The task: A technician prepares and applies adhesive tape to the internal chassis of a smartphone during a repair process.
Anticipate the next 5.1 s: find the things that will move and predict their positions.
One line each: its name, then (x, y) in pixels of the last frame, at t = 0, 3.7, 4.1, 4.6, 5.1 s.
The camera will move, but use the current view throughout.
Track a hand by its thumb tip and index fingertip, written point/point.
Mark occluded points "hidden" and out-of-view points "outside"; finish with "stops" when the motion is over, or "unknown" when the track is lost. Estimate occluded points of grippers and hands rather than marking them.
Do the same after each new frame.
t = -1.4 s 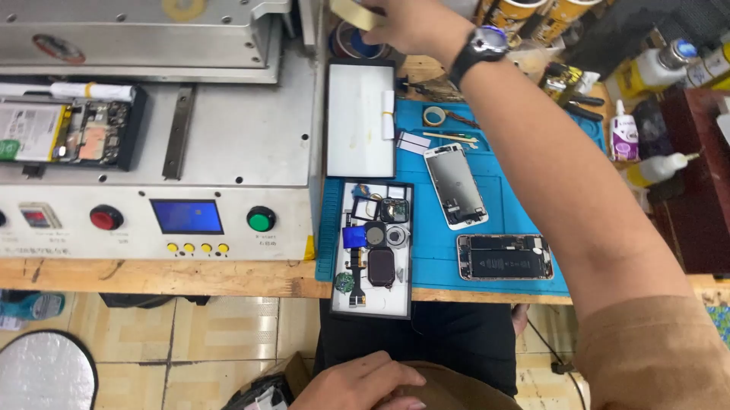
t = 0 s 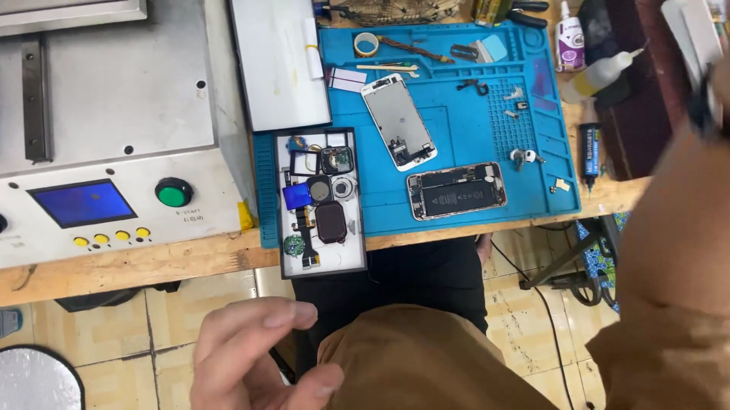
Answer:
large cream masking tape roll: hidden (335, 344) (342, 355) (336, 376) (339, 376)
gold-handled scissors: hidden hidden (451, 362) (426, 331) (399, 330)
left hand: (340, 369)/(279, 305) (309, 325)/(308, 316) (323, 329)/(320, 326) (331, 338)/(327, 337) (324, 350)/(328, 342)
right hand: (524, 177)/(612, 48) (697, 240)/(700, 232) (502, 338)/(487, 362) (445, 358)/(422, 333) (416, 343)/(394, 332)

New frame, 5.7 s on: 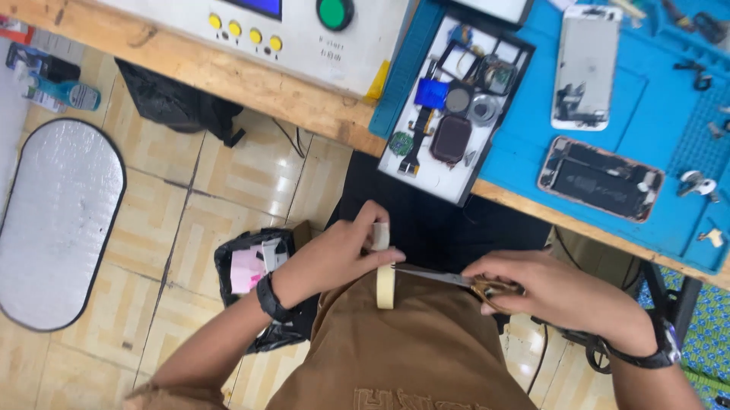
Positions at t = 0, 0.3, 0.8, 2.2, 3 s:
large cream masking tape roll: (386, 286) (381, 256) (380, 233) stops
gold-handled scissors: (470, 284) (519, 303) (497, 318) (517, 301) (510, 296)
small strip of cream masking tape: (381, 236) (360, 214) (377, 205) (441, 293) (439, 284)
left hand: (398, 256)/(383, 230) (385, 252)/(365, 218) (383, 222)/(378, 201) (448, 303)/(455, 286) (444, 300)/(461, 275)
right hand: (484, 303)/(461, 283) (513, 326)/(502, 307) (495, 340)/(488, 325) (522, 335)/(511, 315) (515, 327)/(511, 308)

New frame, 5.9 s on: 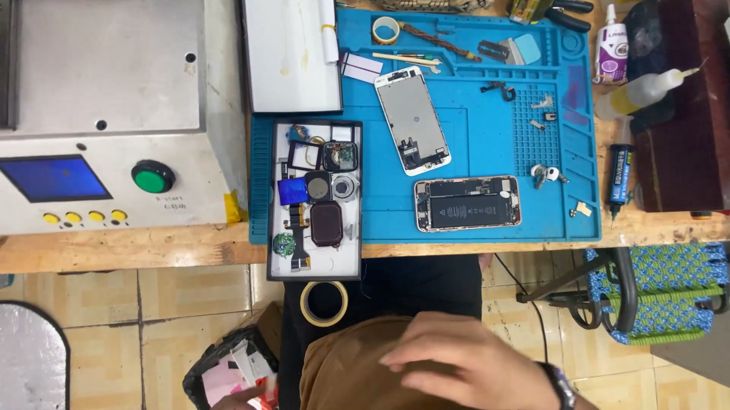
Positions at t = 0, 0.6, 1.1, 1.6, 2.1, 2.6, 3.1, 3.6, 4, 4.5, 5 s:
small strip of cream masking tape: hidden (477, 299) (470, 144) (452, 123) (436, 123) (425, 135) (425, 134) (422, 135) (422, 137) (424, 133) (461, 211)
left hand: outside outside/(429, 373) (440, 226)/(435, 196) (475, 191)/(440, 153) (480, 179)/(435, 143) (477, 178)/(434, 146) (474, 174)/(433, 145) (476, 176)/(434, 145) (475, 176)/(433, 145) (474, 175)/(432, 145) (462, 210)/(441, 183)
right hand: (405, 383)/(386, 357) (487, 298)/(470, 284) (486, 145)/(472, 139) (462, 122)/(456, 113) (447, 121)/(436, 112) (432, 130)/(428, 129) (430, 130)/(427, 129) (427, 132)/(423, 129) (428, 135)/(424, 130) (429, 128)/(429, 129) (480, 213)/(474, 182)

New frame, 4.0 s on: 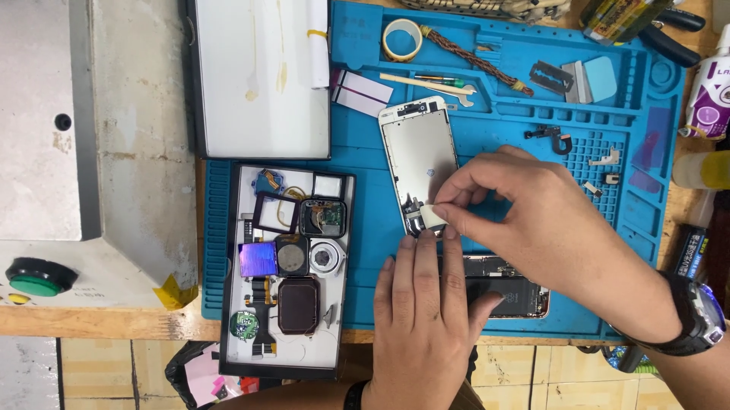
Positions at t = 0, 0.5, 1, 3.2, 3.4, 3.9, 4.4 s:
small strip of cream masking tape: (436, 216) (440, 215) outside outside outside outside outside
left hand: (503, 292)/(450, 233) (502, 295)/(449, 235) outside/(457, 376) outside outside outside outside
right hand: (444, 216)/(439, 207) (447, 212)/(448, 209) (508, 397)/(505, 351) outside outside outside outside

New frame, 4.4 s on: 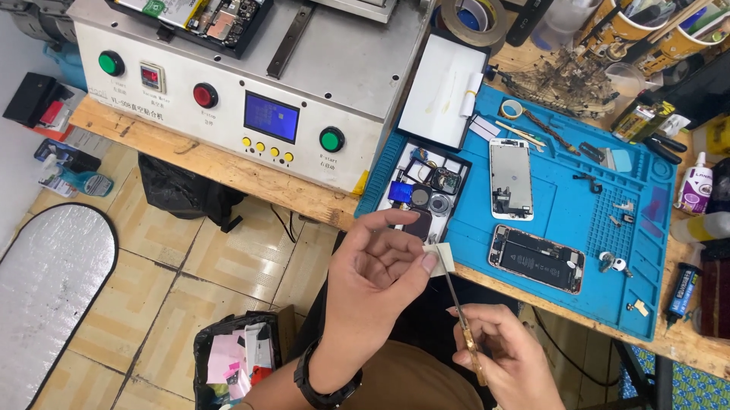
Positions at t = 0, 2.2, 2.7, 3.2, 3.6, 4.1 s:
small strip of cream masking tape: (438, 259) hidden (536, 260) (567, 194) (541, 191) (535, 190)

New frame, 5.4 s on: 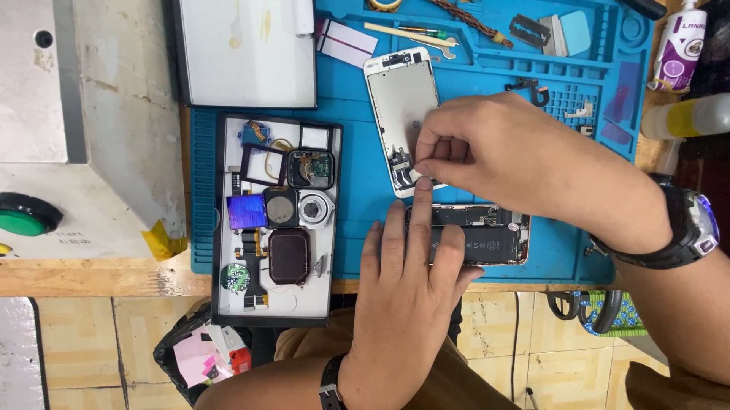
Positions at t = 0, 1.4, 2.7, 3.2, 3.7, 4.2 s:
left hand: (484, 268)/(449, 232) (480, 271)/(447, 234) (473, 274)/(443, 235) (472, 273)/(442, 229) (471, 274)/(442, 233) outside/(473, 393)
right hand: (423, 170)/(427, 169) (414, 173)/(425, 169) (491, 183)/(458, 155) (487, 200)/(438, 169) (492, 194)/(433, 159) (487, 194)/(413, 172)

